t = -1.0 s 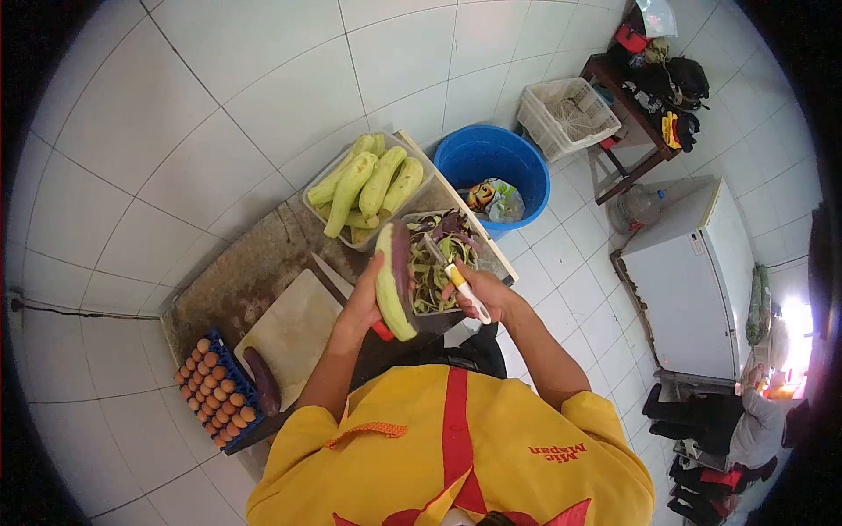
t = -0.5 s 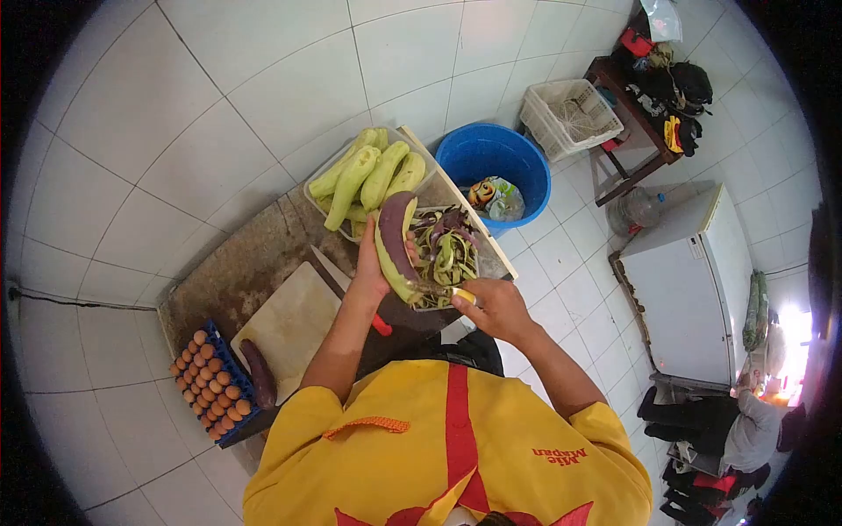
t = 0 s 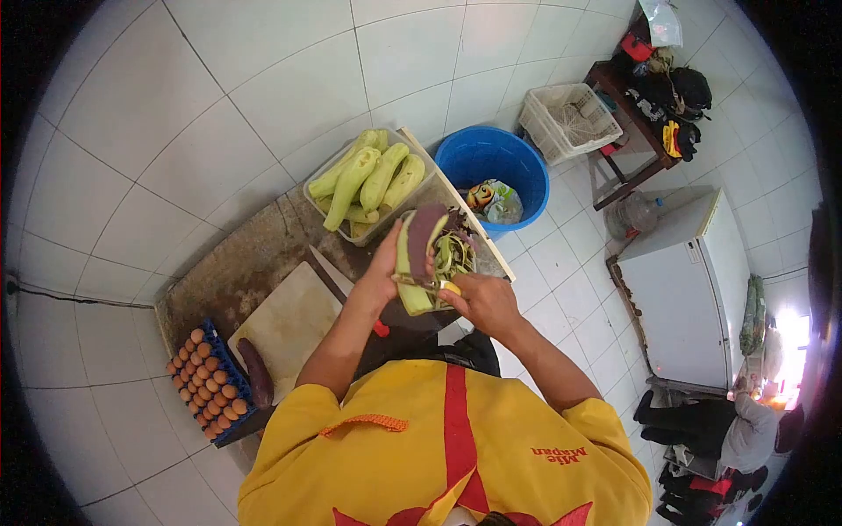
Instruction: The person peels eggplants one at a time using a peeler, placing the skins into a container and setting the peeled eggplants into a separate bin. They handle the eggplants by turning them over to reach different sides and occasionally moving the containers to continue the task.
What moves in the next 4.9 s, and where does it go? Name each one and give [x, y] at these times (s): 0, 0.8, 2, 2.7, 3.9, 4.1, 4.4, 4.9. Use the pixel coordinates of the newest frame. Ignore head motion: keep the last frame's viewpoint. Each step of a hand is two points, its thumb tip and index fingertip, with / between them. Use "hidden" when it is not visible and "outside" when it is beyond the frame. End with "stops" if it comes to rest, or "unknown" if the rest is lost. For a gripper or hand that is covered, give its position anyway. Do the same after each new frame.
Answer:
partly peeled eggplant: [414, 255] [406, 287] [368, 281] [395, 241] [403, 284] [412, 297] [388, 288] [405, 281]
yellow and white peeler: [445, 287] [429, 253] [459, 269] [453, 297] [427, 256] [442, 250] [440, 269] [441, 269]
left hand: [394, 219]/[427, 230] [396, 261]/[400, 254] [356, 259]/[372, 256] [374, 207]/[415, 212] [388, 255]/[401, 257] [406, 270]/[409, 267] [372, 259]/[390, 262] [388, 252]/[408, 255]
right hand: [440, 295]/[456, 287] [422, 256]/[438, 268] [463, 255]/[458, 288] [447, 307]/[463, 300] [422, 255]/[436, 268] [440, 248]/[447, 264] [446, 253]/[434, 288] [437, 275]/[450, 276]

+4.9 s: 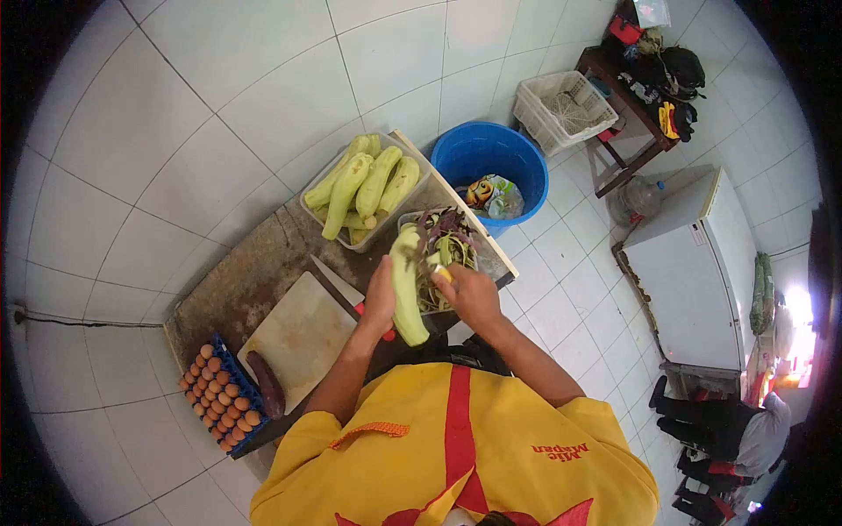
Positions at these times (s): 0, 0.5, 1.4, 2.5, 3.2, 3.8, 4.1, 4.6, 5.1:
partly peeled eggplant: [405, 285] [414, 296] [410, 270] [414, 277] [405, 245] [417, 268] [418, 288] [399, 296] [384, 283]
yellow and white peeler: [439, 271] [449, 260] [452, 275] [481, 269] [456, 308] [438, 284] [435, 264] [434, 243] [451, 269]
left hand: [386, 258]/[407, 258] [392, 266]/[406, 264] [387, 242]/[419, 240] [413, 240]/[433, 243] [381, 219]/[420, 222] [401, 236]/[432, 244] [400, 255]/[422, 261] [395, 267]/[398, 260] [364, 250]/[392, 255]
right hand: [435, 277]/[450, 277] [442, 259]/[454, 267] [463, 262]/[448, 294] [483, 271]/[481, 283] [453, 319]/[463, 308] [432, 294]/[441, 279] [429, 270]/[447, 269] [432, 252]/[440, 260] [460, 258]/[437, 286]

